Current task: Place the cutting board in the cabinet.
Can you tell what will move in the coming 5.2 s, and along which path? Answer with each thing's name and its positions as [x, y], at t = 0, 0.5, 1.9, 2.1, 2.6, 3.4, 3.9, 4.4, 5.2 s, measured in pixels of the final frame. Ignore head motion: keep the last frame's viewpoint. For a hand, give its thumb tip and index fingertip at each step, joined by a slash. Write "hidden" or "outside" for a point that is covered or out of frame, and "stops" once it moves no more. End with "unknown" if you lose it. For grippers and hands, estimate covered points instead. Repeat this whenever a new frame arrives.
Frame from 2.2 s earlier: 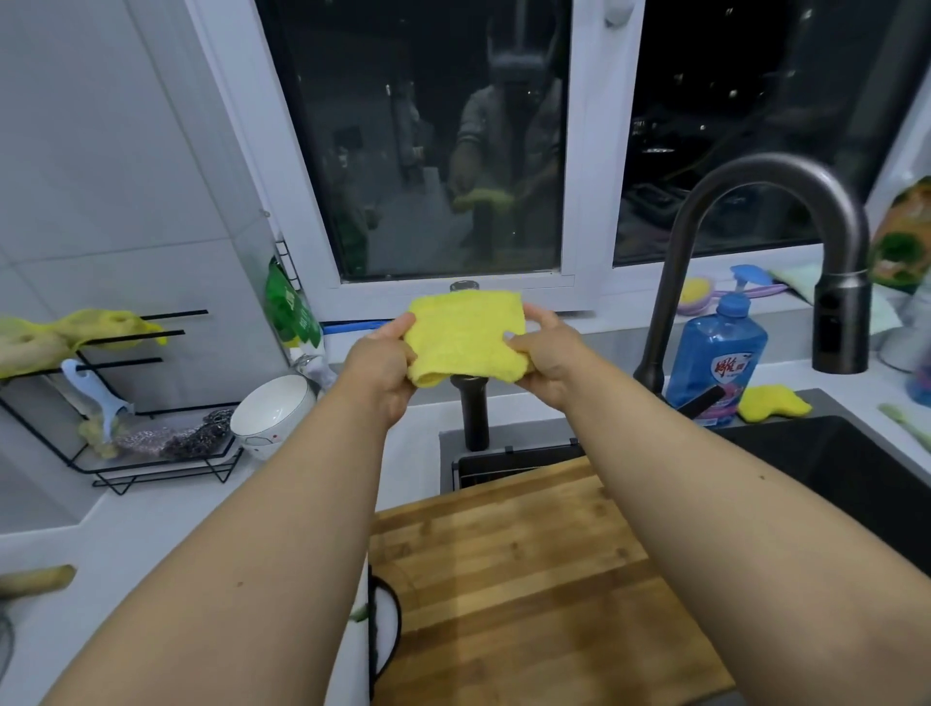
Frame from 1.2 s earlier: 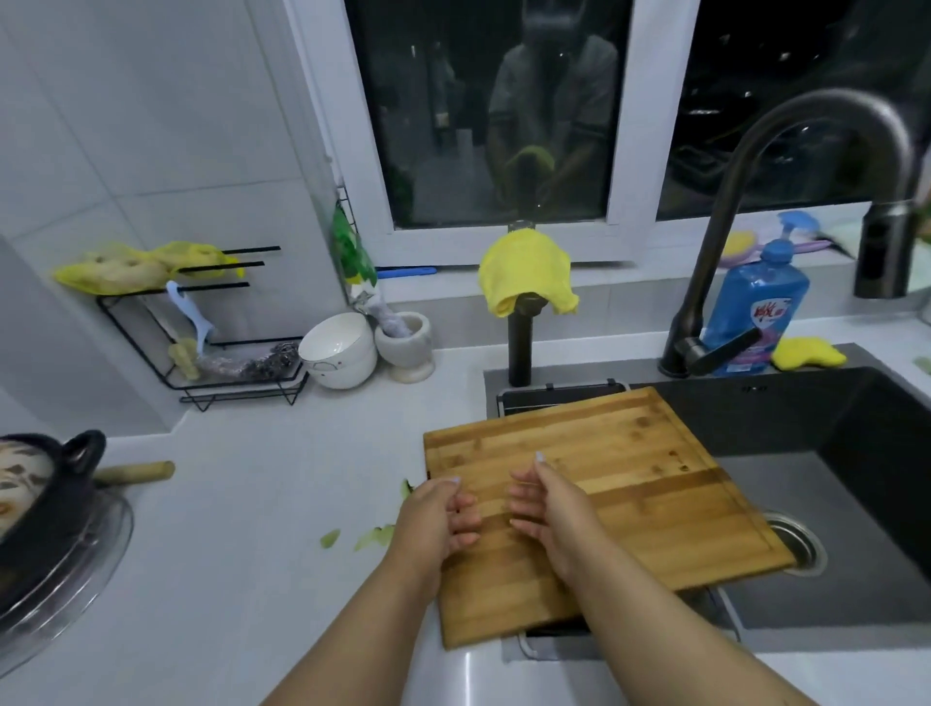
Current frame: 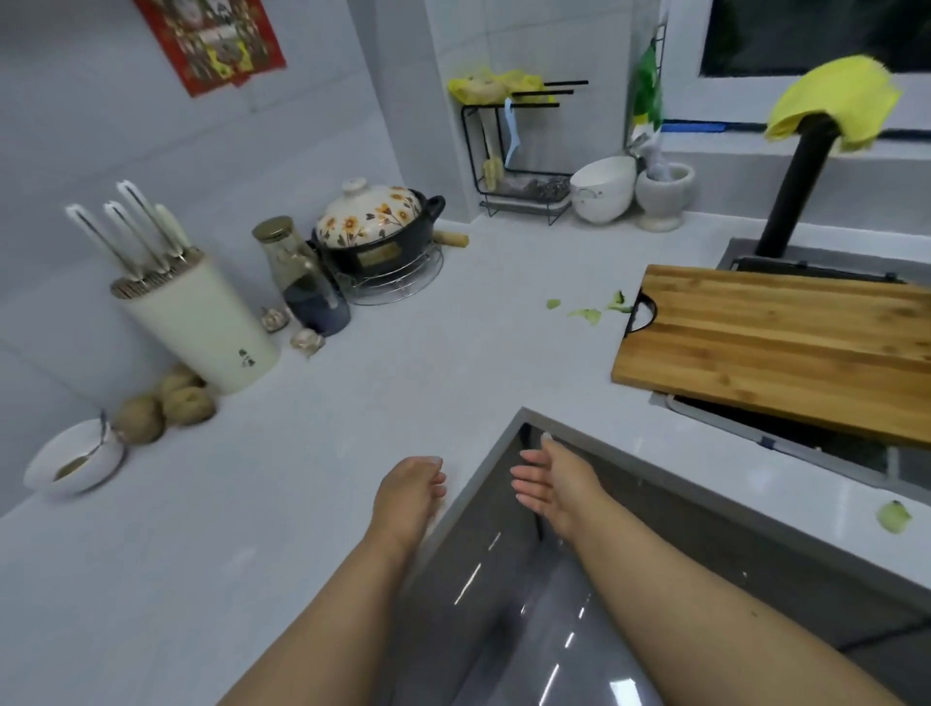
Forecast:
wooden cutting board: [793, 346] [793, 346] [793, 346] [793, 346] [793, 346] [814, 336] [824, 377] [769, 413] [628, 593]
gray cabinet door: [473, 560] [473, 560] [571, 644] [605, 624] [691, 556] stops
left hand: [436, 460]/[448, 467] [408, 548]/[417, 506] [423, 545]/[428, 511] [464, 546]/[468, 517] [630, 465]/[626, 440] [624, 388]/[629, 394] [616, 357]/[637, 379] [542, 389]/[566, 406] [468, 624]/[488, 659]
right hand: [540, 438]/[517, 459] [461, 529]/[419, 563] [579, 602]/[597, 602] [630, 584]/[641, 581] [741, 435]/[735, 433] [789, 363]/[806, 356] [870, 425]/[873, 407] outside/[907, 426] [771, 528]/[718, 514]

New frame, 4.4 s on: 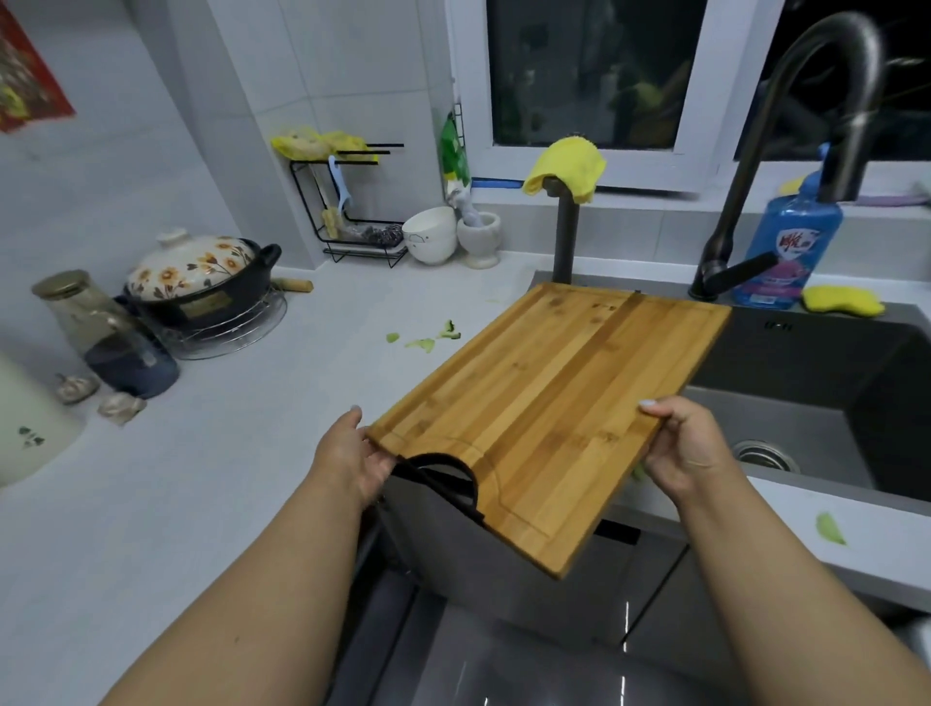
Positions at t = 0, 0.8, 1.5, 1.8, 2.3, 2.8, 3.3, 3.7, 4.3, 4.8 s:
wooden cutting board: [553, 400] [437, 609] outside outside outside [278, 685] [286, 666] [296, 649] [289, 636] [286, 628]
left hand: [365, 410]/[392, 423] [294, 656]/[320, 688] outside outside outside outside outside [314, 704]/outside [300, 701]/[298, 692] [306, 677]/[308, 669]
right hand: [637, 407]/[622, 391] [520, 482]/[490, 483] [478, 577]/[419, 613] [514, 618]/[442, 617] [411, 600]/[387, 617] [375, 580]/[357, 601] [375, 591]/[366, 619] [387, 577]/[360, 600] [367, 564]/[347, 581] [348, 563]/[331, 586]

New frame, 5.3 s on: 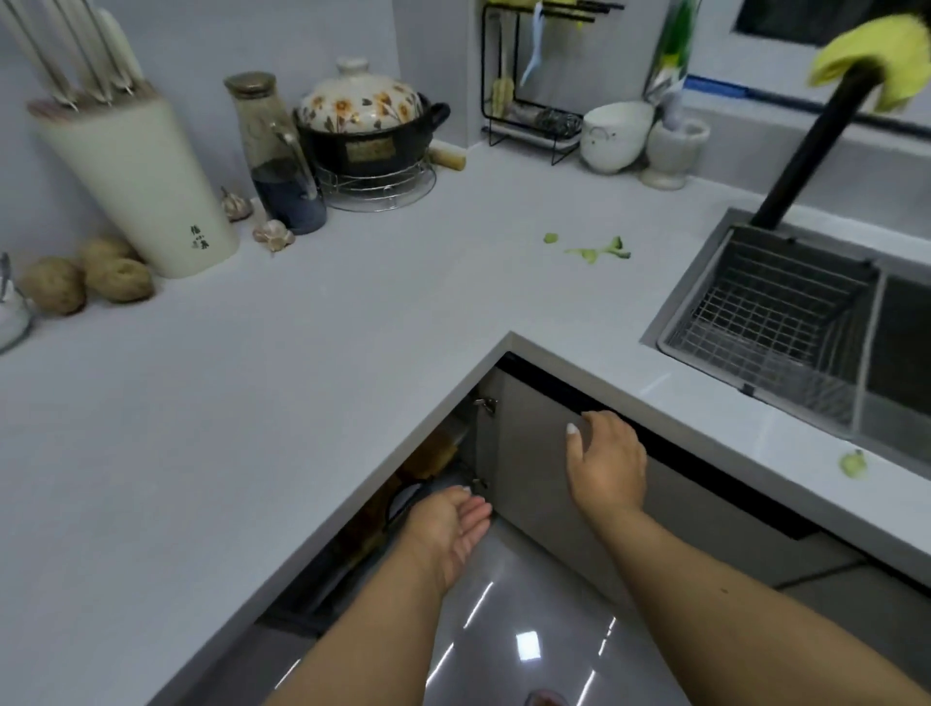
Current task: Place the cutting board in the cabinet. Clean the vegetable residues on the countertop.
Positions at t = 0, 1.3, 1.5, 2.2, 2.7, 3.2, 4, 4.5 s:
gray cabinet door: [618, 502] [614, 513] [599, 531] [448, 569] [395, 575] [432, 524] hidden hidden
left hand: [470, 496]/[474, 489] [531, 501]/[536, 499] [536, 496]/[549, 503] [412, 488]/[440, 518] [384, 485]/[413, 524] [461, 367]/[491, 408] [576, 224]/[591, 248] [579, 225]/[597, 241]
right hand: [576, 425]/[586, 419] [618, 483]/[637, 430] [607, 498]/[613, 456] [452, 493]/[448, 514] [421, 453]/[403, 473] [517, 342]/[476, 376] [629, 249]/[641, 233] [626, 245]/[624, 241]

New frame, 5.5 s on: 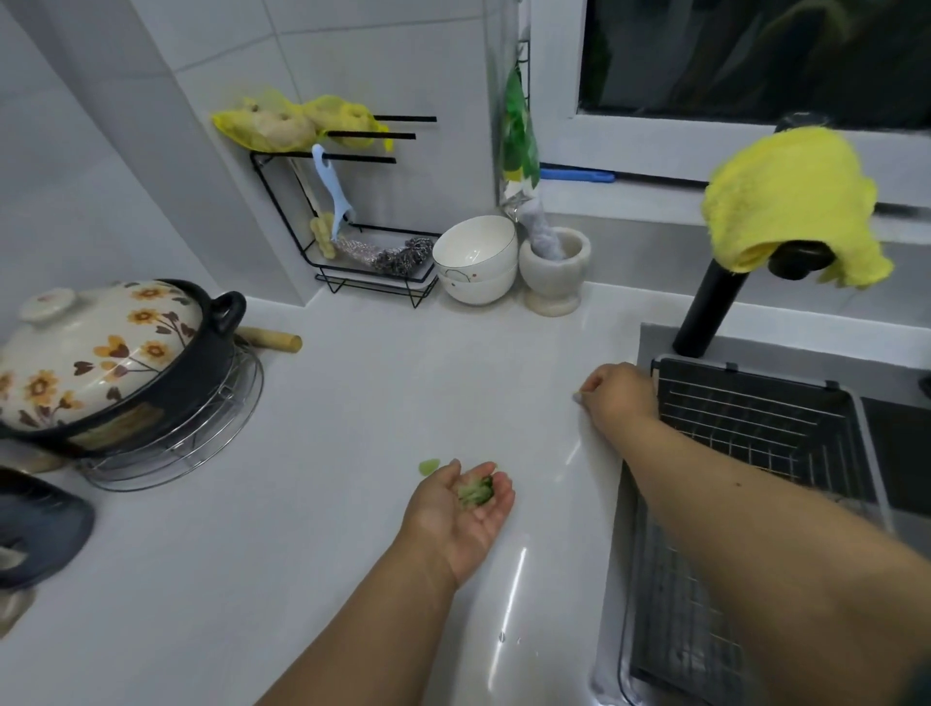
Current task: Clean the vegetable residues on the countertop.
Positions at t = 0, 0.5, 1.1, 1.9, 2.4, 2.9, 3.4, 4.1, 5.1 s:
bunch of green vegetable scraps: [476, 492] [465, 483] [386, 506] [388, 517] [391, 518] [393, 518] [373, 524] [489, 502] [847, 690]
left hand: [468, 461]/[501, 468] [444, 454]/[487, 455] [366, 480]/[402, 477] [361, 490]/[405, 492] [360, 491]/[404, 489] [367, 489]/[411, 490] [345, 498]/[387, 497] [466, 471]/[518, 481] [860, 648]/outside
right hand: [576, 391]/[587, 396] [463, 458]/[462, 463] [487, 500]/[481, 483] [440, 467]/[438, 446] [395, 489]/[395, 477] [456, 504]/[481, 491] [448, 498]/[468, 493] [509, 492]/[510, 485] outside

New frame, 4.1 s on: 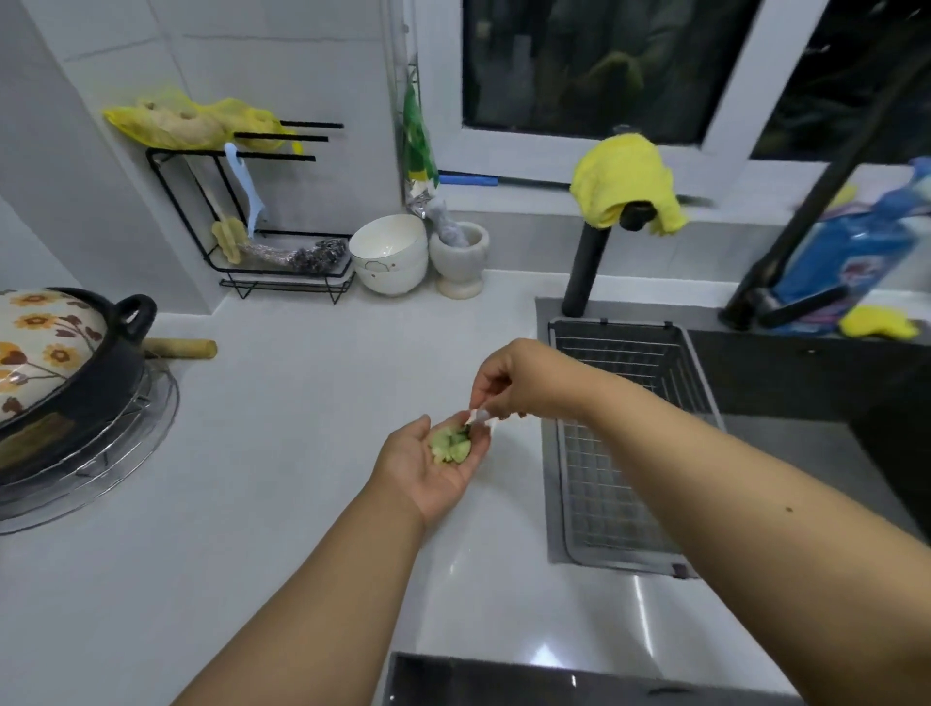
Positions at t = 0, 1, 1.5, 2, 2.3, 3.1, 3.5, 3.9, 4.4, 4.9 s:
bunch of green vegetable scraps: [451, 444] [737, 516] [930, 558] outside outside outside outside outside outside outside
left hand: [431, 416]/[476, 417] [721, 475]/[774, 500] [917, 509]/outside outside outside outside outside outside outside outside
right hand: [476, 415]/[475, 410] [860, 649]/[831, 632] outside outside outside outside outside outside outside outside

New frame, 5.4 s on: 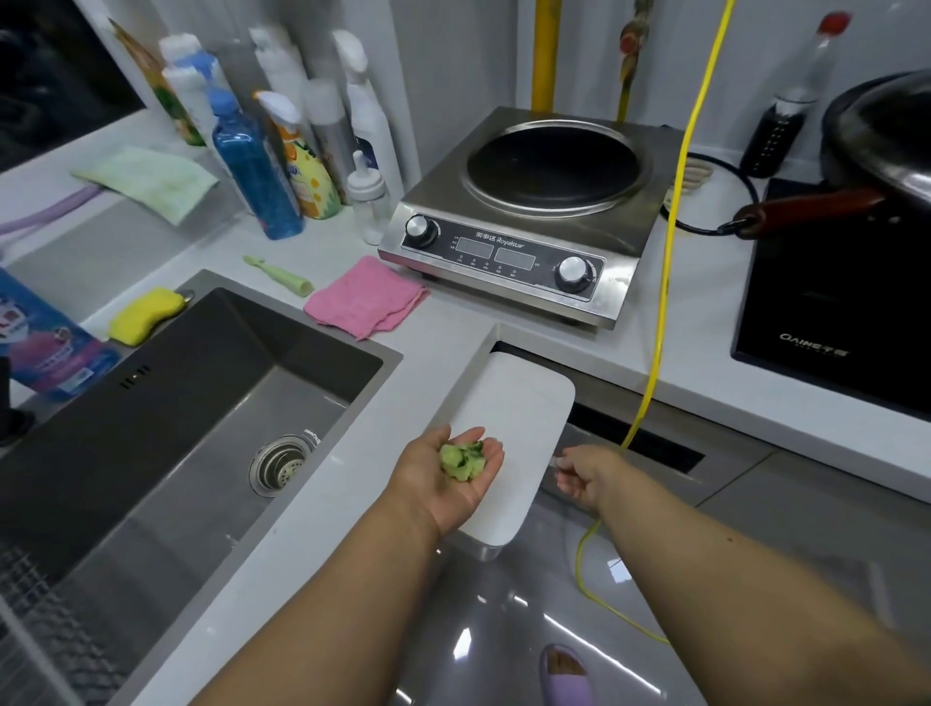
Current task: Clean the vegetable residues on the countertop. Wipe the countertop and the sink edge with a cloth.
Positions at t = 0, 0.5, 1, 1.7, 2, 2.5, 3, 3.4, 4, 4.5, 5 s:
bunch of green vegetable scraps: [463, 460] [461, 455] [488, 462] hidden hidden hidden hidden hidden hidden hidden hidden
white trash bin lid: [506, 441] [566, 477] [558, 475] [496, 448] [485, 457] [485, 457] hidden hidden hidden hidden hidden
pink cloth: [364, 297] [364, 297] [364, 297] [364, 297] [364, 297] [364, 297] [351, 301] [372, 298] [289, 275] [237, 260] [337, 298]
light green toothbrush: [279, 275] [279, 275] [279, 275] [279, 275] [279, 275] [279, 275] [279, 275] [274, 268] [204, 283] [184, 290] [233, 260]
left hand: [456, 427]/[493, 434] [434, 411]/[471, 430] [422, 423]/[449, 452] [386, 418]/[410, 415] [329, 412]/[354, 408] [231, 353]/[253, 354] [265, 241]/[276, 248] [293, 258]/[294, 258] [211, 283]/[210, 268] [192, 295]/[174, 280] [238, 261]/[237, 255]
right hand: [561, 467]/[557, 456] [629, 501]/[621, 498] [623, 506]/[620, 505] [561, 462]/[567, 466] [494, 400]/[498, 402] [369, 345]/[379, 338] [339, 275]/[349, 262] [311, 289]/[344, 268] [245, 287]/[245, 263] [192, 269]/[193, 256] [294, 317]/[286, 279]

